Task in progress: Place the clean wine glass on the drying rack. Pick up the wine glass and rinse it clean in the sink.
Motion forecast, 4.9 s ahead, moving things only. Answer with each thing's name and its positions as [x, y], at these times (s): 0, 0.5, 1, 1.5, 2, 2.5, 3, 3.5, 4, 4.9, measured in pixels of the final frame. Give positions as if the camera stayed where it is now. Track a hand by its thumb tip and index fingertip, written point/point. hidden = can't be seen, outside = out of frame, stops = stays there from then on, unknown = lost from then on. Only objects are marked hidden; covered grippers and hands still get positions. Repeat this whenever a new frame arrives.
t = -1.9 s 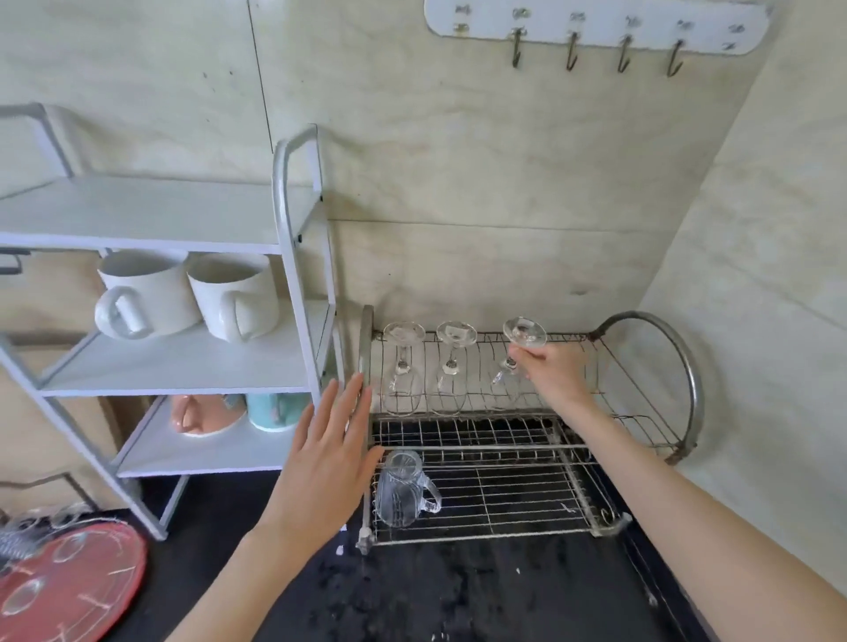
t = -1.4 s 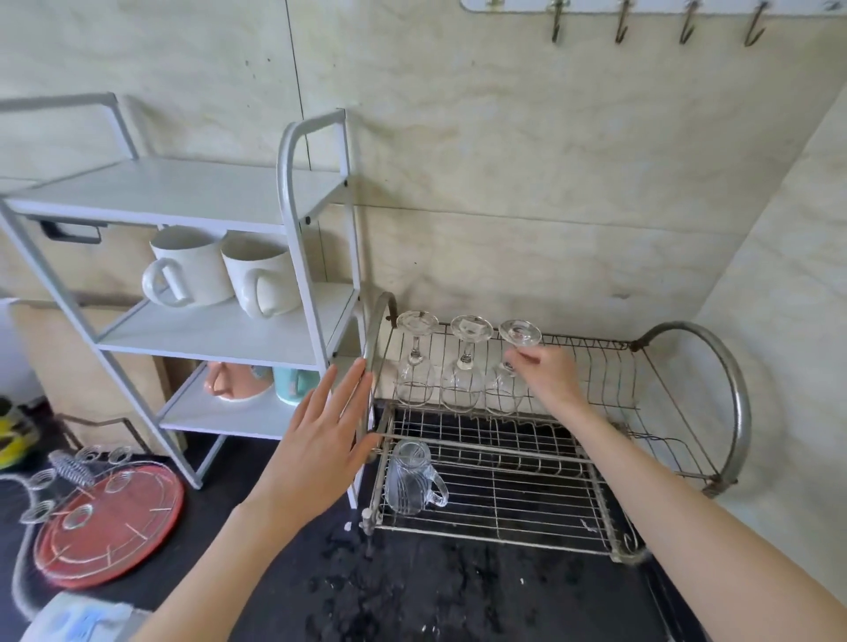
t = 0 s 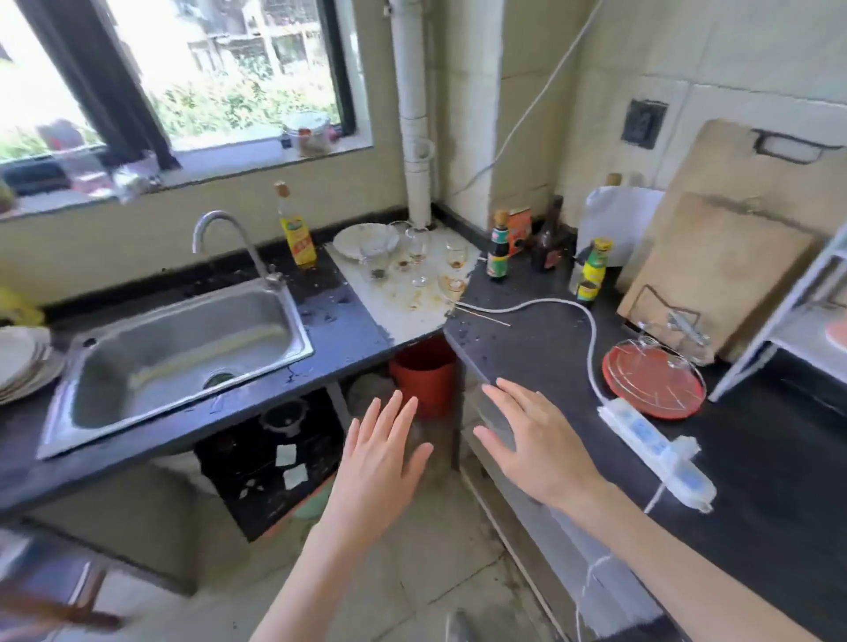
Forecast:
large clear wine glass: [417, 254] [417, 254] [417, 254] [417, 254] [378, 258] [228, 293] [220, 322] [226, 329] [227, 332] [231, 339]
metal faucet handle: [275, 279] [275, 279] [275, 279] [275, 279] [275, 279] [275, 279] [275, 279] [264, 270] [254, 264] [254, 264]
left hand: [428, 437]/[411, 387] [285, 340]/[265, 315] [297, 295]/[287, 286] [330, 269]/[320, 261] [329, 284]/[316, 267] [236, 303]/[215, 288] [219, 310]/[202, 302] [227, 314]/[212, 309] [227, 316]/[213, 314] [227, 311]/[225, 324]
right hand: [475, 423]/[483, 385] [343, 308]/[344, 285] [357, 263]/[362, 249] [403, 245]/[420, 224] [364, 248]/[371, 230] [204, 282]/[211, 264] [213, 281]/[225, 278] [258, 271]/[260, 271] [263, 304]/[261, 290] [230, 304]/[235, 319]

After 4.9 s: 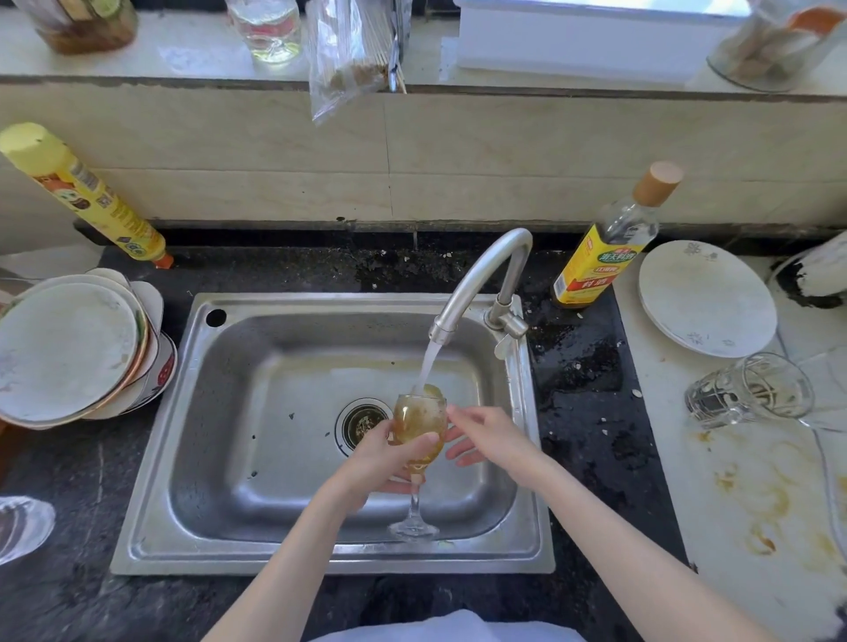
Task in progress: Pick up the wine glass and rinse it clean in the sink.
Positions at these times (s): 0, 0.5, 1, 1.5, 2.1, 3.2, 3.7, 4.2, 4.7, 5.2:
large clear wine glass: [418, 447] [419, 445] [422, 407] [447, 415] [429, 414] [440, 420] [454, 409] [436, 428] [434, 420] [445, 411]
left hand: [439, 439]/[422, 434] [433, 430]/[429, 446] [440, 424]/[424, 383] [458, 432]/[441, 381] [449, 384]/[420, 364] [444, 367]/[430, 358] [417, 395]/[425, 388] [405, 425]/[410, 409] [414, 453]/[432, 447] [426, 441]/[438, 438]
right hand: [444, 406]/[439, 422] [442, 415]/[436, 415] [444, 394]/[430, 382] [478, 373]/[429, 399] [451, 377]/[404, 391] [461, 372]/[419, 431] [472, 364]/[436, 414] [444, 398]/[438, 440] [443, 354]/[404, 406] [454, 346]/[407, 394]

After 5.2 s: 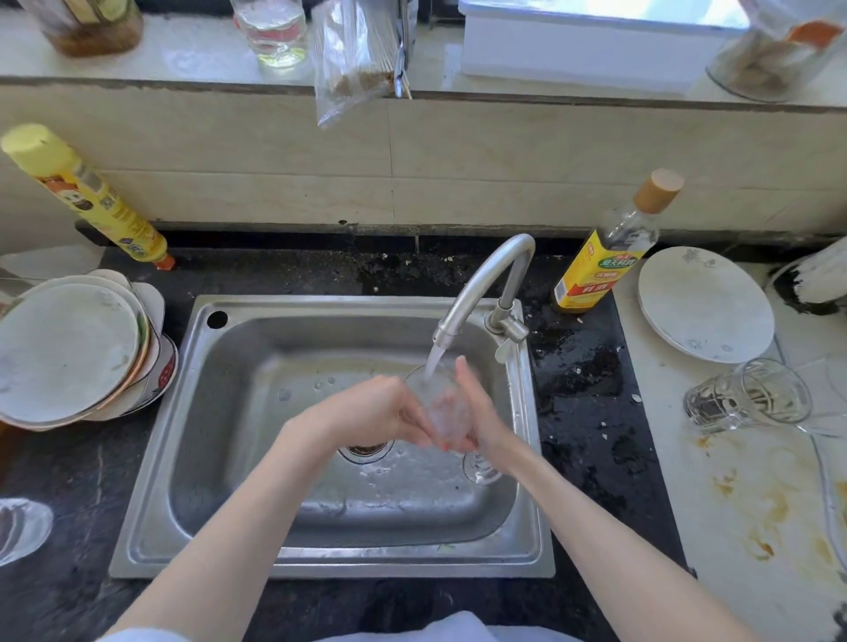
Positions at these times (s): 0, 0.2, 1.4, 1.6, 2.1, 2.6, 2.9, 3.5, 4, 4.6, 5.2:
large clear wine glass: [447, 414] [438, 389] [436, 396] [436, 412] [440, 419] [442, 403] [449, 398] [431, 401] [427, 387] [445, 401] [449, 404]
left hand: [428, 444]/[441, 441] [441, 415]/[428, 408] [427, 418]/[416, 407] [420, 452]/[434, 451] [415, 452]/[438, 459] [423, 417]/[417, 410] [429, 407]/[424, 394] [430, 444]/[465, 437] [446, 410]/[433, 413] [440, 436]/[436, 429] [436, 391]/[429, 390]
right hand: [456, 350]/[409, 397] [454, 352]/[413, 366] [458, 356]/[414, 374] [442, 351]/[392, 399] [439, 358]/[391, 398] [462, 348]/[409, 377] [466, 345]/[419, 368] [445, 351]/[411, 368] [442, 349]/[402, 372] [462, 345]/[397, 377] [469, 351]/[410, 387]

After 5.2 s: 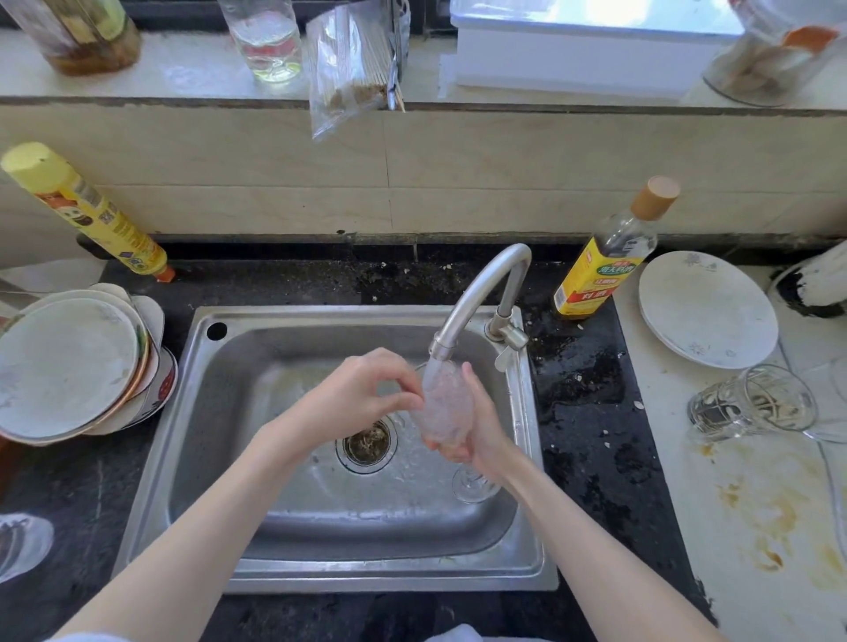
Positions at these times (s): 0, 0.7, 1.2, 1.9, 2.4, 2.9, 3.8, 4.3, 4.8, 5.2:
large clear wine glass: [447, 416] [433, 405] [416, 391] [406, 353] [398, 391] [366, 375] [437, 395] stops
metal faucet handle: [510, 344] [510, 344] [510, 344] [510, 344] [510, 344] [510, 344] [510, 344] [510, 344] [527, 341] [523, 342]
left hand: [433, 404]/[426, 402] [418, 381]/[407, 396] [408, 349]/[404, 365] [388, 301]/[418, 332] [371, 345]/[401, 383] [351, 330]/[359, 348] [463, 423]/[438, 363] [465, 424]/[437, 365] [463, 421]/[439, 365] [457, 415]/[432, 364]
right hand: [467, 361]/[408, 398] [457, 369]/[410, 396] [435, 373]/[405, 415] [415, 371]/[402, 385] [427, 364]/[409, 386] [444, 400]/[423, 409] [477, 380]/[461, 390] [494, 367]/[482, 370] [530, 334]/[513, 341] [514, 373]/[494, 380]

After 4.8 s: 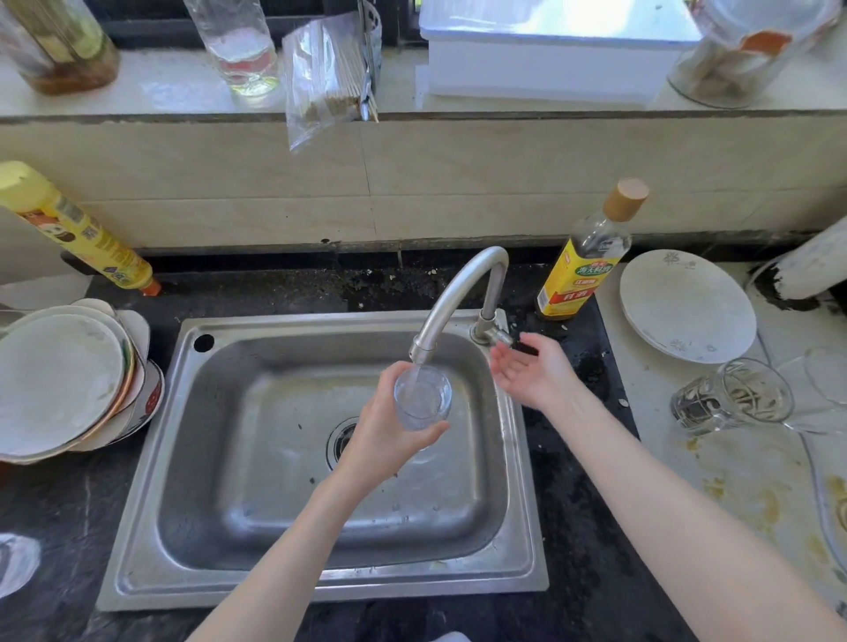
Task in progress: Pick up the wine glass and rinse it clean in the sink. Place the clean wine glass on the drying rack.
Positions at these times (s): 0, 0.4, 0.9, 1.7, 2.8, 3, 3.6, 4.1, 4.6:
large clear wine glass: [421, 400] [416, 402] [450, 423] [459, 457] hidden hidden hidden hidden hidden
left hand: [446, 423]/[421, 369] [440, 418]/[413, 369] [477, 444]/[439, 379] [456, 488]/[416, 430] unknown
right hand: [512, 336]/[496, 343] [498, 374]/[478, 383] [446, 426]/[442, 423] [453, 410]/[449, 416] unknown

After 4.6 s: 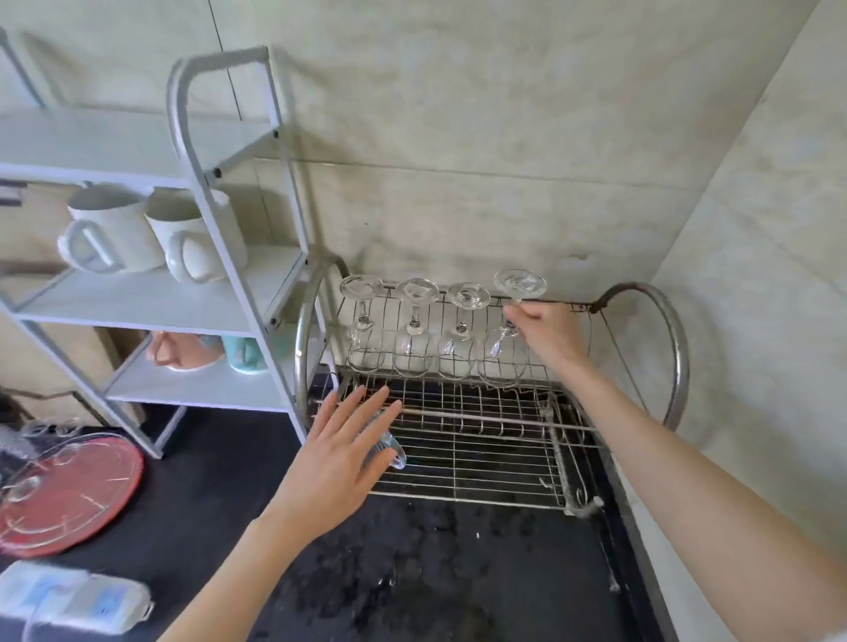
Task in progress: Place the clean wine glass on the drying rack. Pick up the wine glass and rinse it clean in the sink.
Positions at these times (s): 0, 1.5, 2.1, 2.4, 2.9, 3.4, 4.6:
large clear wine glass: [507, 335] [388, 525] hidden hidden hidden hidden hidden
left hand: [392, 443]/[394, 406] outside outside outside outside outside unknown
right hand: [506, 304]/[502, 324] outside outside outside outside outside unknown

